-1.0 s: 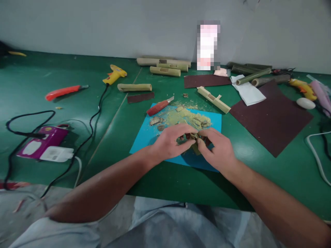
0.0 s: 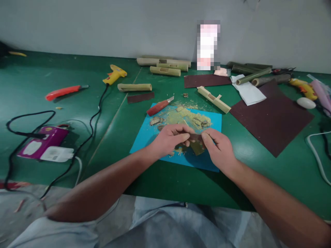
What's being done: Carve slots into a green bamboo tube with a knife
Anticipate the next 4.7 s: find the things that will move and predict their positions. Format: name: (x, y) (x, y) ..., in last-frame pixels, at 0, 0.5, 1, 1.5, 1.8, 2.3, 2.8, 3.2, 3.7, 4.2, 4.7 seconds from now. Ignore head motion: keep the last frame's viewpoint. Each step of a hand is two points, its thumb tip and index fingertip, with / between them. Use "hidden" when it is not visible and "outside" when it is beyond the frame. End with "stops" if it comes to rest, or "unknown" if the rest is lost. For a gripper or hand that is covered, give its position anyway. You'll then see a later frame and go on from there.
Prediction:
small folded brown sandpaper piece: (195, 138) (195, 137) (191, 136) (172, 124) (175, 126) (176, 126) (178, 128) hidden hidden hidden hidden
left hand: (191, 136)/(194, 137) (193, 135)/(195, 135) (194, 140)/(196, 136) (180, 124)/(183, 123) (182, 124)/(184, 123) (182, 125)/(186, 122) (185, 127)/(188, 126) (185, 127)/(188, 126) (185, 128)/(188, 128) stops
right hand: (203, 134)/(205, 146) (204, 134)/(202, 138) (200, 137)/(201, 141) (191, 148)/(197, 137) (194, 149)/(198, 144) (194, 148)/(197, 143) (195, 148)/(197, 144) stops

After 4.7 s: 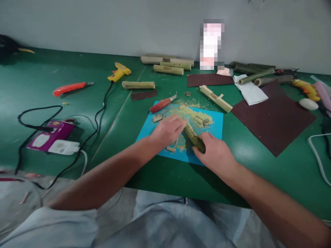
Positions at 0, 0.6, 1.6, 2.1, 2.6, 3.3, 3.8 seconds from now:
left hand: (186, 128)/(189, 128) (185, 128)/(189, 127) (190, 130)/(193, 128) (188, 130)/(191, 129) (185, 125)/(189, 122) (195, 137)/(197, 138) (189, 130)/(193, 129)
right hand: (196, 147)/(199, 144) (197, 147)/(200, 145) (198, 143)/(202, 144) (198, 144)/(202, 145) (201, 149)/(208, 148) (200, 145)/(206, 146) (199, 145)/(205, 144)

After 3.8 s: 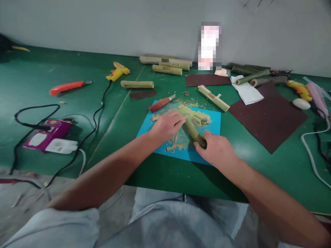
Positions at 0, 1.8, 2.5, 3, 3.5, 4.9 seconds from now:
left hand: (189, 129)/(192, 127) (191, 134)/(192, 133) (183, 122)/(186, 120) (192, 133)/(195, 132) (192, 131)/(193, 131) (183, 117)/(184, 118)

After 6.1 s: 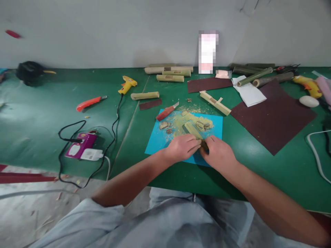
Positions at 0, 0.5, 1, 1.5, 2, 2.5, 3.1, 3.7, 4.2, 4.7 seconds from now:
left hand: (198, 144)/(198, 143) (186, 129)/(189, 127) (192, 134)/(193, 135) (191, 131)/(193, 129) (191, 133)/(194, 131) (194, 138)/(196, 138) (195, 140)/(198, 139) (200, 145)/(201, 145) (199, 142)/(199, 143) (196, 138)/(196, 140)

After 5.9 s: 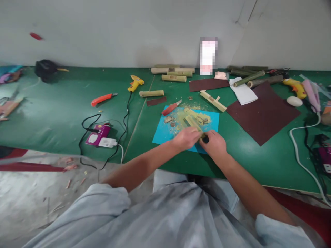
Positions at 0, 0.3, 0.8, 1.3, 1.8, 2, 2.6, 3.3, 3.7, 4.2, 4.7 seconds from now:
left hand: (198, 130)/(198, 131) (196, 127)/(197, 126) (195, 127)/(195, 128) (196, 130)/(198, 129) (192, 124)/(194, 124) (194, 126)/(196, 125) (193, 125)/(195, 124) (195, 126)/(196, 125) (189, 122)/(191, 119) (188, 119)/(189, 119) (193, 126)/(193, 126)

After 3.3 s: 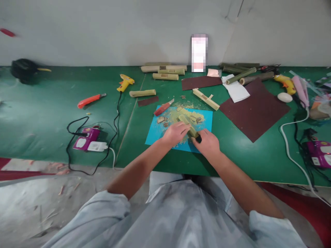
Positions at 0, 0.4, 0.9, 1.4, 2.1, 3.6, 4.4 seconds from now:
left hand: (188, 126)/(190, 125) (183, 122)/(184, 119) (182, 119)/(183, 119) (186, 126)/(187, 126) (187, 127)/(187, 130) (189, 134)/(191, 132) (190, 132)/(190, 133)

